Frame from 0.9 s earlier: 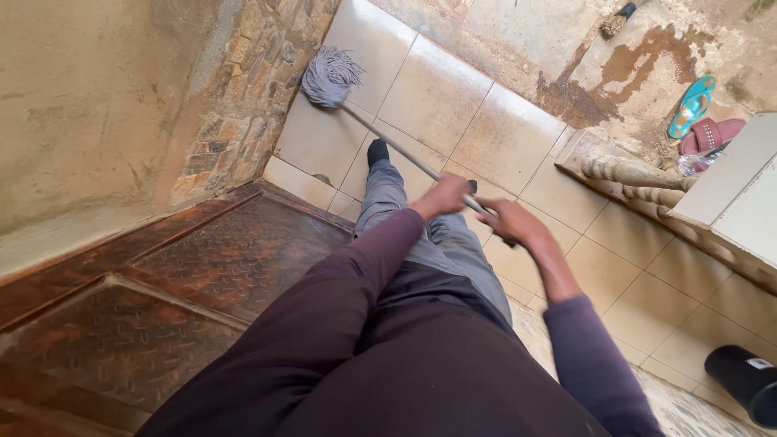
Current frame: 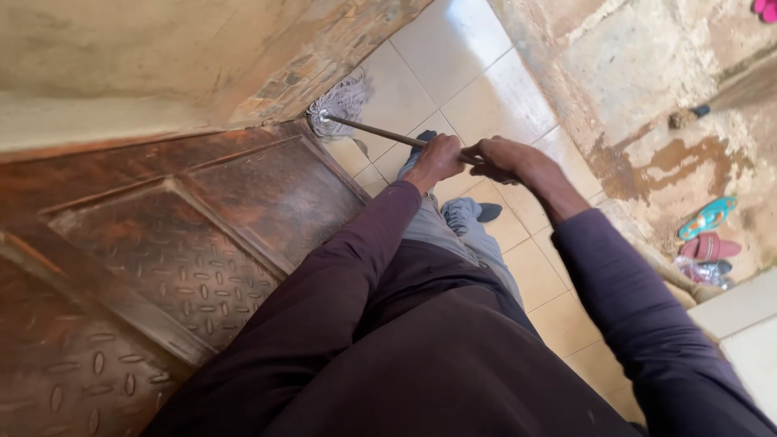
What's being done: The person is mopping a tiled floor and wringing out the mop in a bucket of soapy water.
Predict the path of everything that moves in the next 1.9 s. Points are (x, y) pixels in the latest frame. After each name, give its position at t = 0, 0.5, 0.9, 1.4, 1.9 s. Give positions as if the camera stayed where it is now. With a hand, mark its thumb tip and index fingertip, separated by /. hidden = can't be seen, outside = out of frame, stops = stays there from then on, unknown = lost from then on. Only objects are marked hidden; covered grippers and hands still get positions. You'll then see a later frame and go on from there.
grey string mop with long handle: (379, 131) (425, 120) (403, 118) (382, 129) (483, 71)
left hand: (461, 160)/(453, 160) (520, 200)/(520, 193) (489, 170)/(483, 166) (472, 180)/(474, 177) (501, 164)/(499, 163)
right hand: (475, 170)/(472, 164) (537, 217)/(537, 202) (501, 178)/(491, 164) (494, 191)/(490, 171) (499, 182)/(506, 164)

